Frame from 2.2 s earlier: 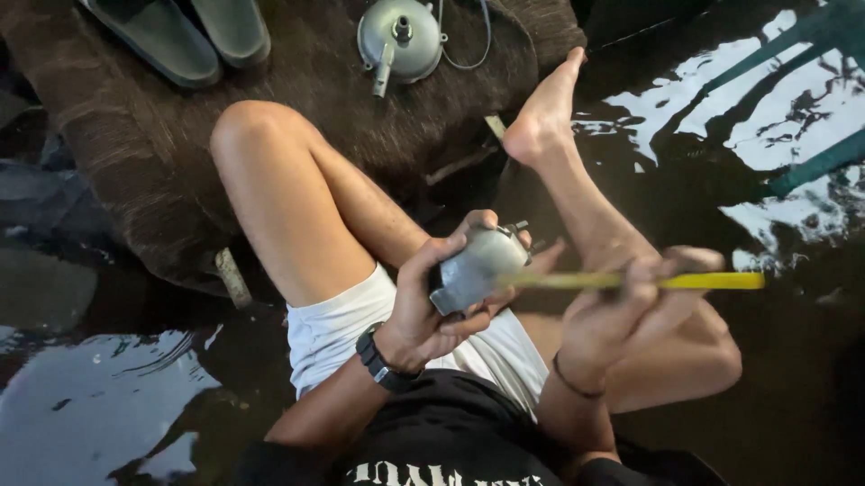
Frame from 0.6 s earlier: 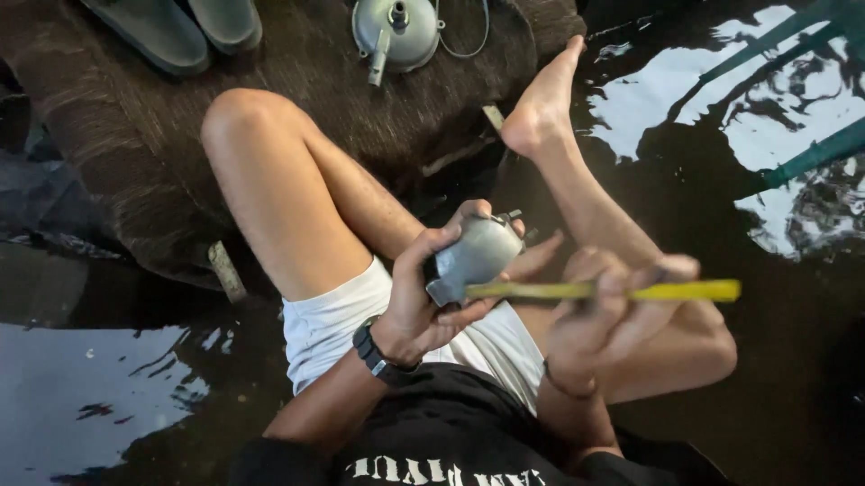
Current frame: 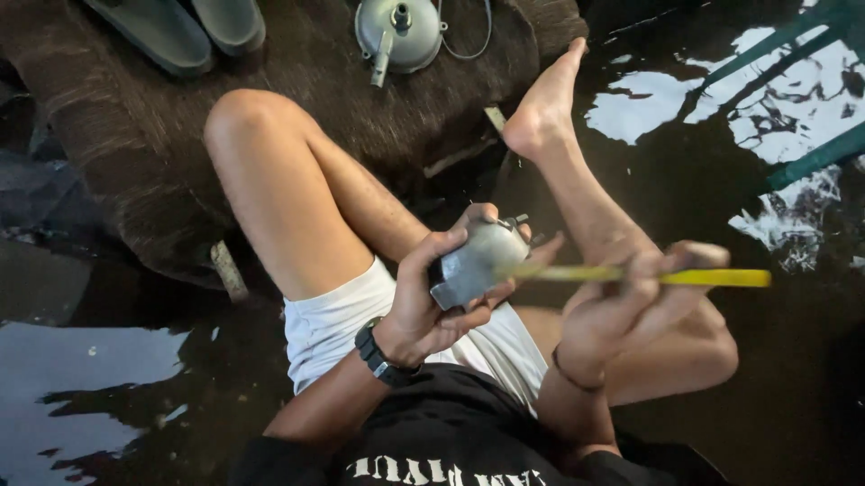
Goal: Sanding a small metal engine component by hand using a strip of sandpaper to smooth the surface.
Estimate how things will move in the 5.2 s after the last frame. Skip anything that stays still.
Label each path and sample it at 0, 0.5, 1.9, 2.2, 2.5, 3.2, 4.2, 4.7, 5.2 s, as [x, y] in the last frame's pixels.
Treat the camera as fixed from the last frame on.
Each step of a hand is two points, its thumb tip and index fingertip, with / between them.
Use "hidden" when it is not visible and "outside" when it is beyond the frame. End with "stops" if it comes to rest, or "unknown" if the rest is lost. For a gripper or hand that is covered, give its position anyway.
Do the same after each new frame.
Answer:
yellow-handled wire brush: [632, 275] [614, 283] [625, 277] [642, 270] [620, 261] [566, 299] [598, 286] [623, 266] [632, 263]
right hand: [651, 272]/[696, 232] [643, 275]/[685, 227] [649, 269]/[683, 227] [673, 262]/[679, 240] [633, 252]/[659, 232] [570, 280]/[595, 283] [605, 273]/[652, 244] [641, 264]/[689, 226] [656, 251]/[670, 234]

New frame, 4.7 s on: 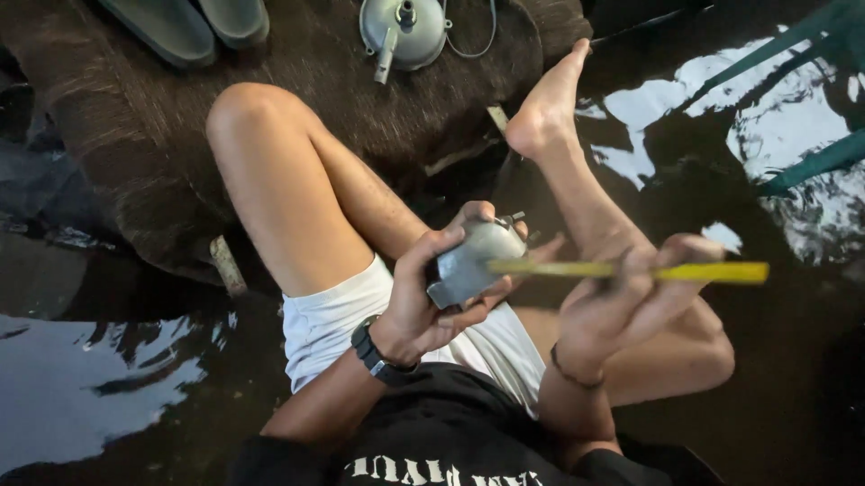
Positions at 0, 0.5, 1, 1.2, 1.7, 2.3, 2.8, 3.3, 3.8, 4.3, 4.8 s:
silver domed metal engine part: [477, 261] [481, 263] [480, 263] [475, 258] [476, 258] [469, 259] [452, 245] [420, 206] [404, 198] [409, 207] [405, 211]
yellow-handled wire brush: [627, 270] [637, 268] [614, 280] [574, 299] [589, 293] [588, 285] [594, 262] [584, 229] [520, 199] [506, 218] [501, 249]
left hand: [461, 232]/[483, 214] [462, 238]/[489, 214] [463, 239]/[486, 217] [447, 219]/[487, 214] [448, 215]/[487, 219] [447, 226]/[484, 231] [442, 253]/[463, 199] [446, 234]/[398, 167] [400, 185]/[395, 172] [430, 227]/[399, 178] [453, 237]/[417, 164]
right hand: [645, 268]/[694, 232] [661, 257]/[675, 239] [630, 268]/[694, 232] [574, 279]/[549, 296] [603, 271]/[623, 277] [604, 258]/[628, 251] [612, 244]/[623, 242] [600, 229]/[576, 226] [499, 295]/[509, 210] [518, 245]/[514, 212] [502, 259]/[496, 227]

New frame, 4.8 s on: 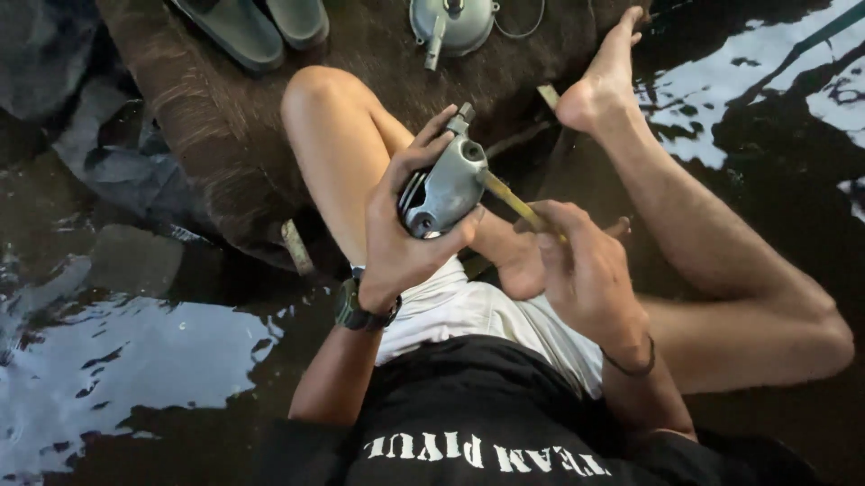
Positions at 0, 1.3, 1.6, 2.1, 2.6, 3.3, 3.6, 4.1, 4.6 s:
silver domed metal engine part: [443, 185] [459, 184] [465, 182] [462, 183] [453, 185] [461, 173] [460, 166] [451, 168] [433, 178]
yellow-handled wire brush: [538, 223] [527, 228] [524, 235] [525, 231] [523, 229] [527, 226] [502, 246] [488, 243] [485, 239]
left hand: [488, 209]/[452, 141] [422, 167]/[459, 147] [428, 167]/[454, 155] [426, 166]/[450, 161] [409, 165]/[439, 163] [419, 153]/[440, 152] [415, 145]/[437, 138] [403, 151]/[430, 139] [391, 159]/[412, 154]
right hand: [539, 232]/[532, 202] [532, 237]/[526, 214] [528, 248]/[526, 229] [530, 244]/[529, 224] [532, 244]/[527, 222] [530, 240]/[532, 216] [503, 261]/[506, 233] [492, 257]/[494, 234] [490, 247]/[491, 223]

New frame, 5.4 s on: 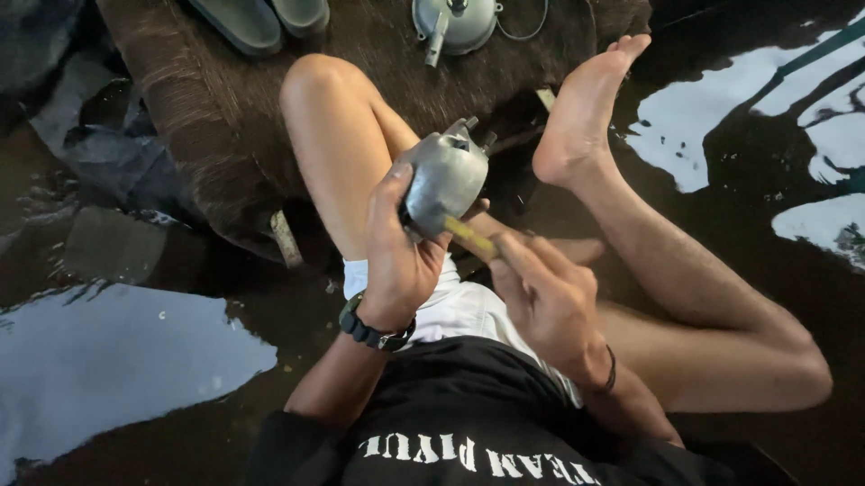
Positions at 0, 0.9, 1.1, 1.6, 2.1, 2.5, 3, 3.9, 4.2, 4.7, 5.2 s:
silver domed metal engine part: [443, 182] [442, 180] [447, 181] [450, 180] [448, 185] [490, 201] [614, 211] [690, 225] [744, 221] [729, 225] [724, 225]
yellow-handled wire brush: [492, 251] [516, 232] [518, 232] [525, 227] [520, 232] [527, 220] [671, 225] [765, 254] [729, 261] [675, 272] [800, 252]
left hand: [403, 169]/[429, 161] [400, 160]/[418, 155] [402, 160]/[424, 160] [409, 148]/[428, 157] [404, 158]/[425, 168] [473, 193]/[470, 157] [421, 383]/[427, 335] [478, 438]/[490, 425] [390, 388]/[395, 390] [323, 392]/[317, 367] [336, 373]/[338, 324]
right hand: [497, 255]/[494, 235] [515, 243]/[515, 223] [521, 241]/[520, 222] [530, 240]/[527, 221] [523, 244]/[522, 225] [476, 272]/[513, 192] [607, 225]/[619, 183] [696, 242]/[728, 198] [770, 247]/[792, 203] [777, 255]/[753, 193] [726, 241]/[801, 223]

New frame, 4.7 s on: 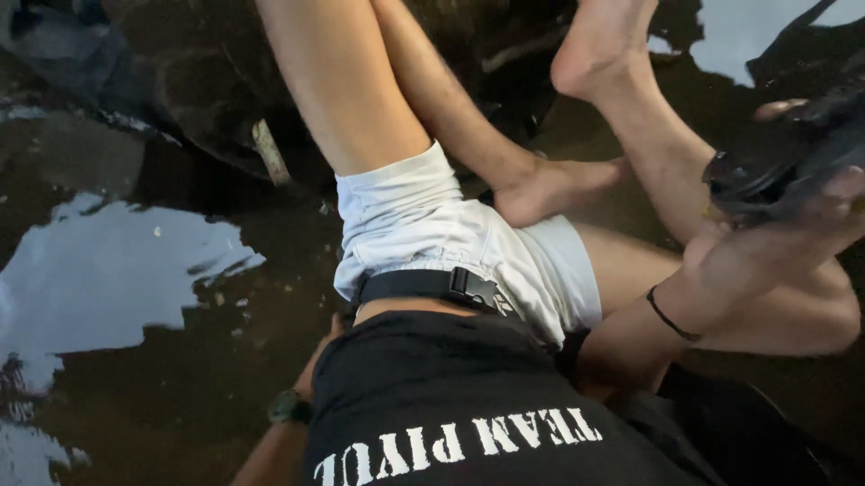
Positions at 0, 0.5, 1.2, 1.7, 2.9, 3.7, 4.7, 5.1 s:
silver domed metal engine part: [787, 155] [780, 156] [792, 159] [769, 150] [497, 87] [494, 83] [557, 150] [551, 152]
yellow-handled wire brush: [714, 212] outside outside [839, 181] [612, 86] [599, 101] [702, 126] [658, 150]
left hand: [323, 339]/[317, 313] [335, 319]/[336, 269] [523, 316]/[584, 276] [365, 249]/[368, 236] [460, 30]/[512, 41] [464, 24]/[515, 26] [549, 103]/[601, 92] [548, 106]/[594, 94]
right hand: [847, 188]/[820, 116] [778, 175]/outside [776, 170]/[817, 125] [749, 160]/[799, 108] [637, 88]/[628, 78] [615, 105]/[623, 89] [565, 141]/[653, 94] [577, 170]/[630, 127]

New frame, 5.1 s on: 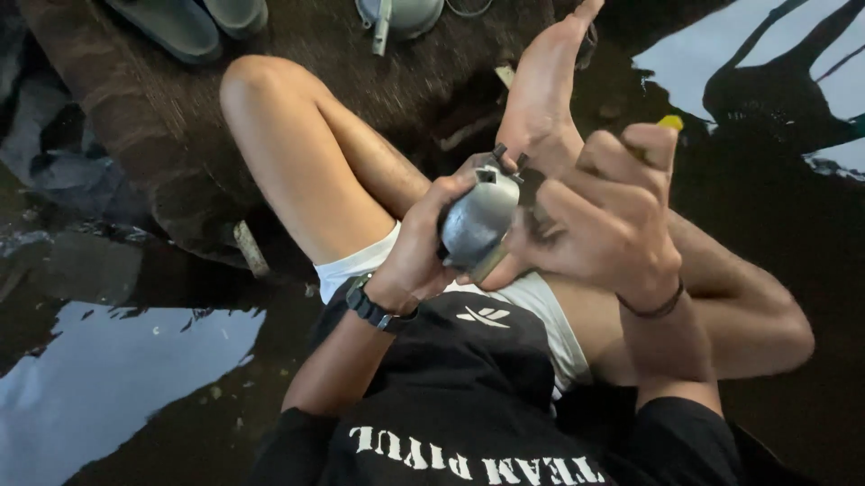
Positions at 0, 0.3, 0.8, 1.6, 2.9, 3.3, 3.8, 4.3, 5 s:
yellow-handled wire brush: [568, 204] [593, 185] [563, 201] [594, 181] [580, 195] [596, 169] [555, 206] [594, 185] [591, 183]
left hand: [467, 179]/[508, 162] [467, 177]/[511, 160] [472, 186]/[515, 169] [476, 185]/[518, 173] [480, 178]/[522, 168] [480, 175]/[535, 138] [482, 181]/[523, 169] [475, 180]/[519, 174] [477, 188]/[518, 179]
right hand: [504, 227]/[541, 187] [541, 161]/[534, 136] [516, 196]/[549, 217] [479, 265]/[528, 141] [486, 223]/[522, 131] [580, 153]/[619, 175] [511, 203]/[540, 227] [529, 193]/[526, 155] [541, 183]/[516, 143]

